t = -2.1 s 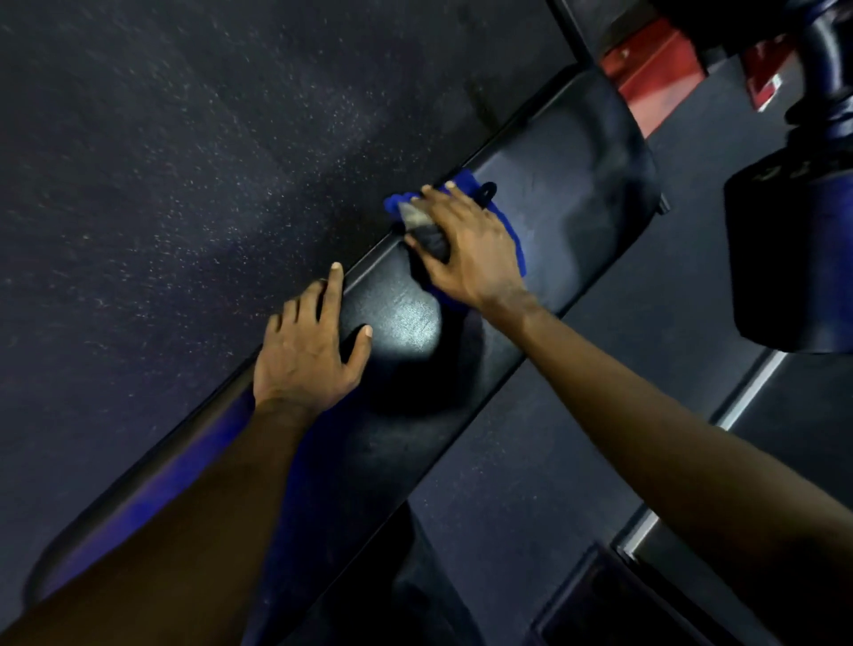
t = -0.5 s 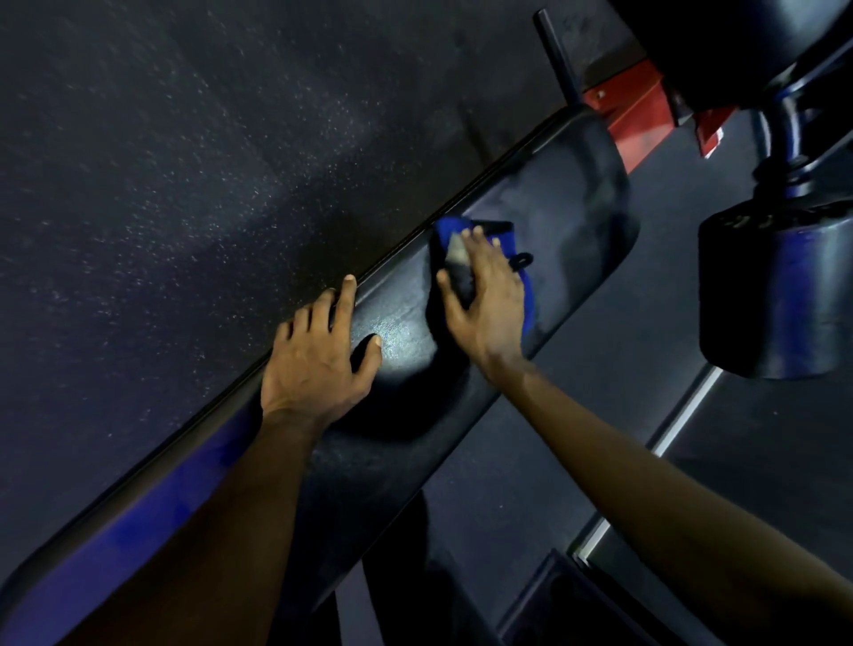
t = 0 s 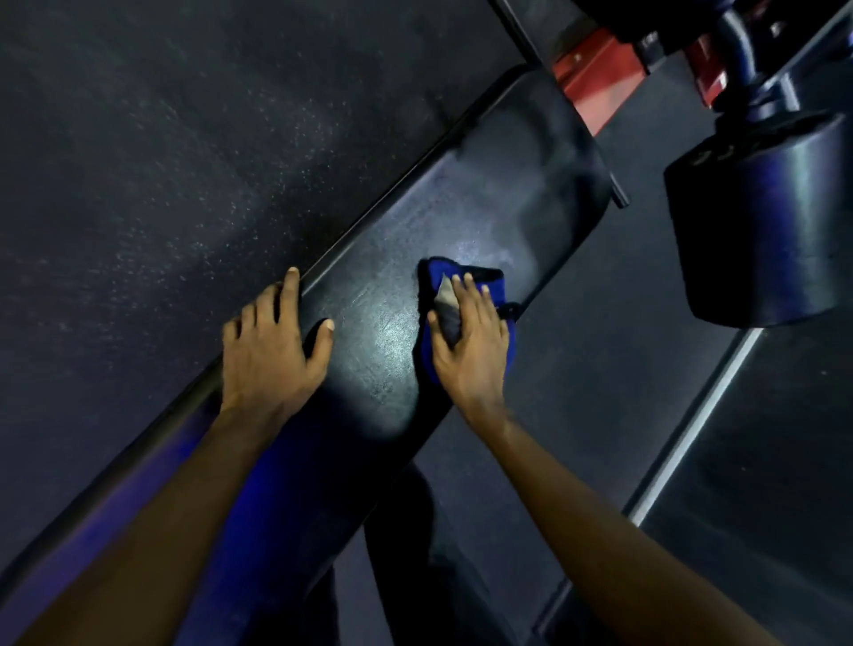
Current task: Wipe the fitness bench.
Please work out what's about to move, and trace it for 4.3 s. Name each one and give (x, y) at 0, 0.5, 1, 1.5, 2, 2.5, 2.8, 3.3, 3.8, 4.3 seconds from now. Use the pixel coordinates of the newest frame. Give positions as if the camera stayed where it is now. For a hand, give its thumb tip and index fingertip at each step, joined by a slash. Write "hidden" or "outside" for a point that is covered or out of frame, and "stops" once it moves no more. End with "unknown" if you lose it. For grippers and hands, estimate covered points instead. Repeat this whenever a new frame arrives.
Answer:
blue and grey cleaning cloth: (465, 309) (495, 310) (525, 285) (515, 247) (487, 193) (473, 144) (435, 175) (472, 181) (499, 236) (510, 155)
left hand: (324, 322)/(287, 270) (408, 244)/(385, 191) (409, 239)/(378, 188) (385, 265)/(348, 210) (379, 266)/(344, 213) (374, 266)/(335, 219) (373, 268)/(337, 222) (371, 267)/(336, 222) (407, 235)/(381, 176) (449, 190)/(424, 143)
right hand: (433, 315)/(458, 278) (478, 305)/(510, 280) (507, 282)/(541, 264) (487, 249)/(499, 210) (455, 191)/(467, 153) (430, 137)/(448, 137) (406, 187)/(408, 163) (454, 197)/(459, 154) (483, 236)/(500, 195) (484, 147)/(493, 114)

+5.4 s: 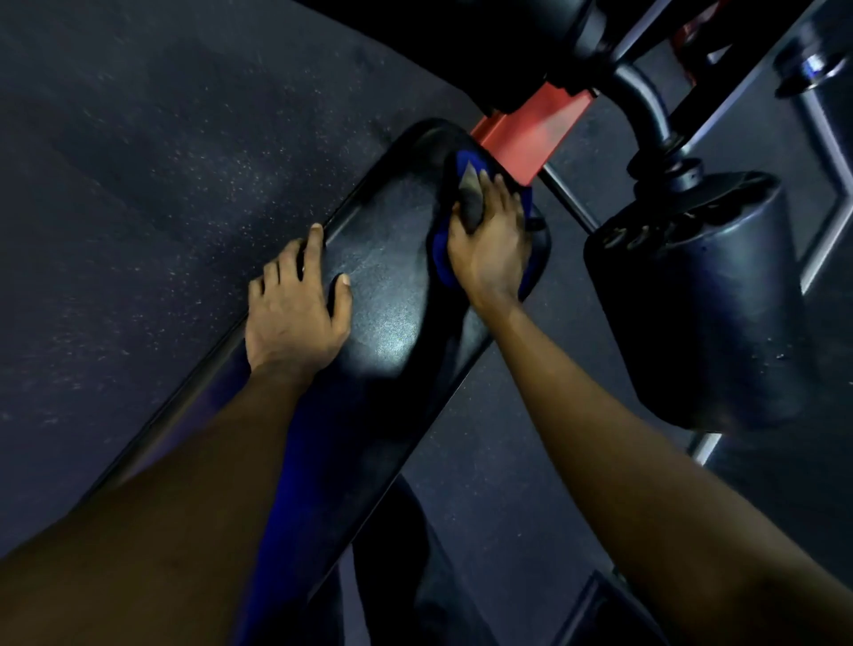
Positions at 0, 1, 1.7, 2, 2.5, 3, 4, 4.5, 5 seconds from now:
blue and grey cleaning cloth: (477, 213) (499, 277) (458, 346) (456, 355) (448, 392) (800, 382) (806, 327) (805, 332) (817, 366)
black padded roller: (701, 301) (701, 301) (701, 301) (701, 301) (701, 301) (701, 301) (708, 292) (709, 292) (721, 300)
left hand: (341, 278)/(308, 230) (355, 281)/(310, 229) (353, 283)/(308, 231) (302, 323)/(273, 264) (278, 342)/(248, 291) (520, 334)/(487, 256) (635, 292)/(605, 264) (633, 290)/(612, 261) (649, 287)/(616, 258)
right hand: (454, 217)/(481, 183) (489, 268)/(522, 259) (455, 333)/(497, 319) (442, 347)/(478, 334) (445, 375)/(472, 347) (791, 364)/(846, 297) (789, 279)/(801, 244) (801, 291)/(807, 265) (807, 334)/(820, 299)

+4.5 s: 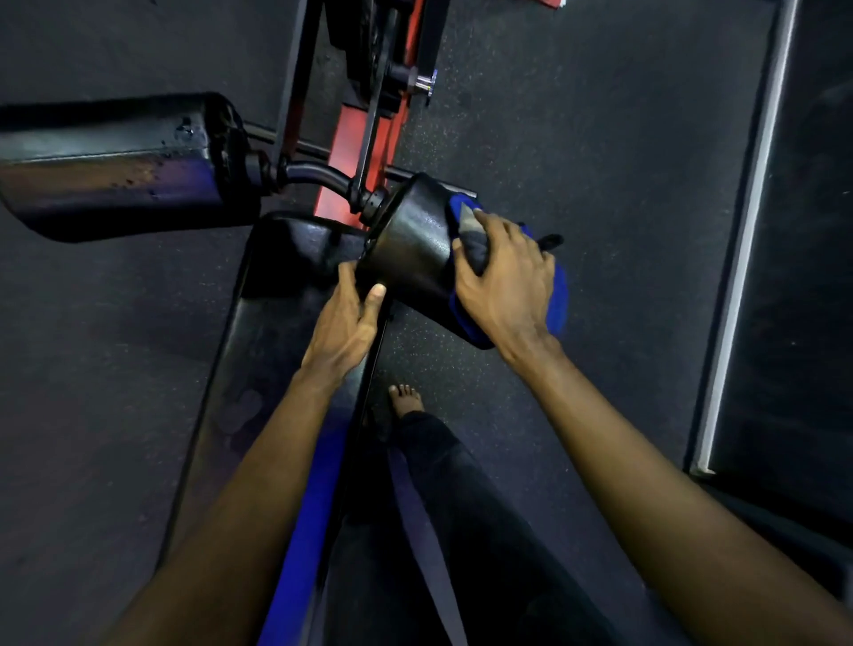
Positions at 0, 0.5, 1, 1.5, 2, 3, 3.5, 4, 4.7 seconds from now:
blue and grey cleaning cloth: (496, 261) (511, 281) (500, 265) (454, 240) (454, 252) (466, 252) (441, 242) (454, 245) (483, 258)
black padded roller: (443, 258) (449, 261) (442, 257) (442, 260) (440, 256) (432, 253) (428, 253) (425, 251) (431, 258)
left hand: (381, 286)/(369, 271) (383, 282)/(366, 270) (387, 280)/(355, 245) (386, 271)/(353, 238) (371, 277)/(365, 252) (358, 255)/(331, 223) (393, 285)/(371, 271) (382, 280)/(371, 257) (391, 257)/(358, 259)
right hand: (463, 243)/(481, 214) (483, 267)/(499, 233) (472, 246)/(492, 216) (419, 237)/(438, 189) (418, 246)/(442, 204) (447, 254)/(483, 207) (417, 246)/(446, 199) (429, 248)/(464, 212) (456, 251)/(483, 218)

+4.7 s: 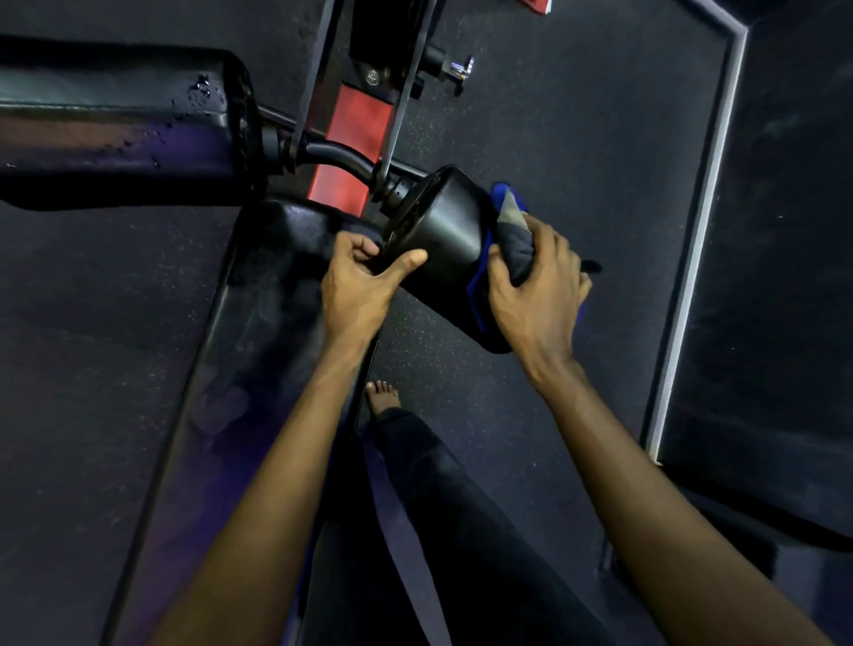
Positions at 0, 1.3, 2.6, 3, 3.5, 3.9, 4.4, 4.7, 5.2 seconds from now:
blue and grey cleaning cloth: (517, 258) (501, 248) (308, 169) (183, 105) (151, 101) (41, 81) (72, 77) (81, 88) (42, 94)
black padded roller: (128, 127) (128, 127) (128, 127) (140, 127) (137, 128) (141, 137) (144, 147) (149, 149) (155, 155)
left hand: (422, 252)/(379, 252) (420, 278)/(388, 260) (34, 171)/outside (11, 160)/outside (37, 193)/outside (2, 174)/outside (38, 190)/outside (68, 214)/(24, 203) (19, 200)/outside
right hand: (493, 250)/(518, 217) (477, 246)/(504, 214) (289, 172)/(286, 113) (124, 101)/(142, 54) (115, 120)/(130, 40) outside/(1, 36) (15, 93)/(40, 41) (44, 87)/(63, 46) (7, 106)/(29, 59)

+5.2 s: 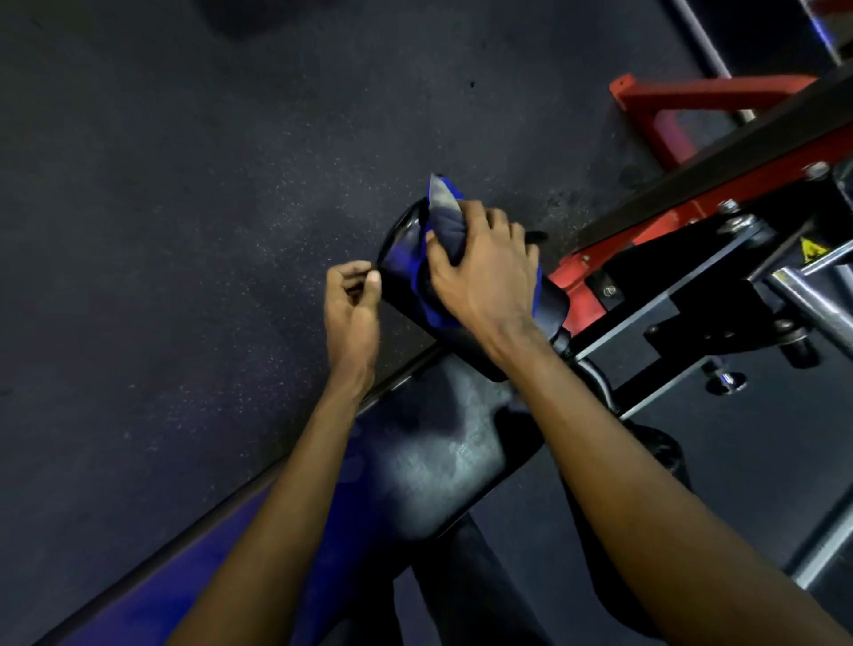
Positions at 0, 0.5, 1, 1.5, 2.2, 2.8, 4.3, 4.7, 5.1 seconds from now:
blue and grey cleaning cloth: (458, 246) (479, 266) (511, 293) (483, 275) (483, 265) (471, 240) (493, 271) (508, 287) (584, 381)
left hand: (383, 282)/(369, 263) (401, 292)/(380, 284) (389, 300)/(381, 286) (416, 316)/(364, 257) (388, 314)/(360, 265) (402, 286)/(379, 262) (401, 291)/(377, 246) (365, 298)/(351, 236) (128, 331)/(119, 223)
right hand: (440, 247)/(465, 222) (455, 264)/(479, 237) (500, 283)/(522, 261) (470, 270)/(495, 241) (470, 263)/(497, 236) (441, 240)/(472, 212) (482, 272)/(501, 236) (506, 284)/(515, 260) (566, 356)/(574, 321)

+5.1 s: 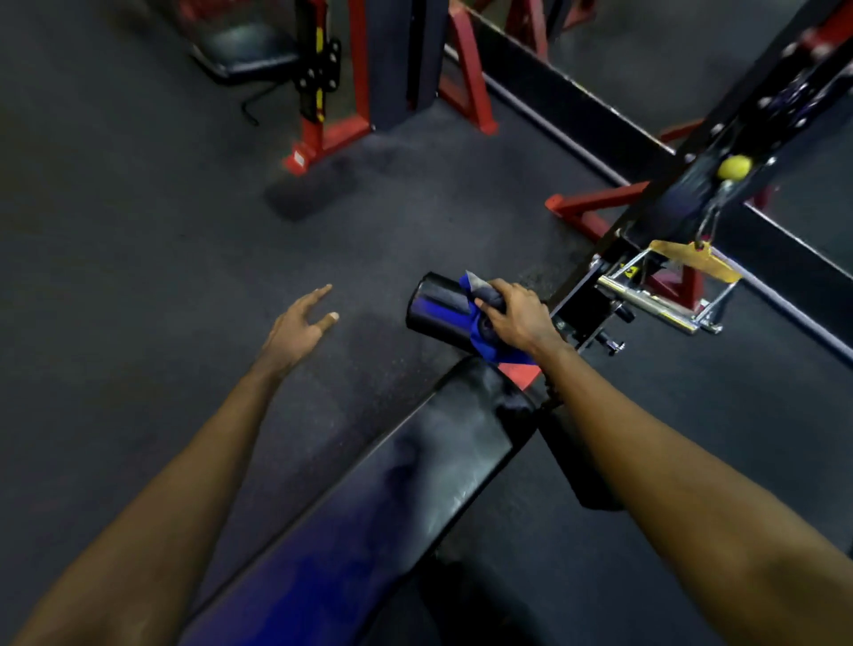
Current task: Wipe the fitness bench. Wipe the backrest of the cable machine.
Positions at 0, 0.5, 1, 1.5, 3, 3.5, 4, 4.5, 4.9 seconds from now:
blue and grey cleaning cloth: (490, 314) (521, 324) (413, 388) (123, 278) outside outside outside outside outside
left hand: (336, 315)/(330, 285) (234, 343)/(228, 286) outside outside outside outside outside outside outside
right hand: (476, 301)/(485, 297) (499, 300)/(507, 286) (365, 350)/(400, 313) outside/(64, 165) outside outside outside outside outside

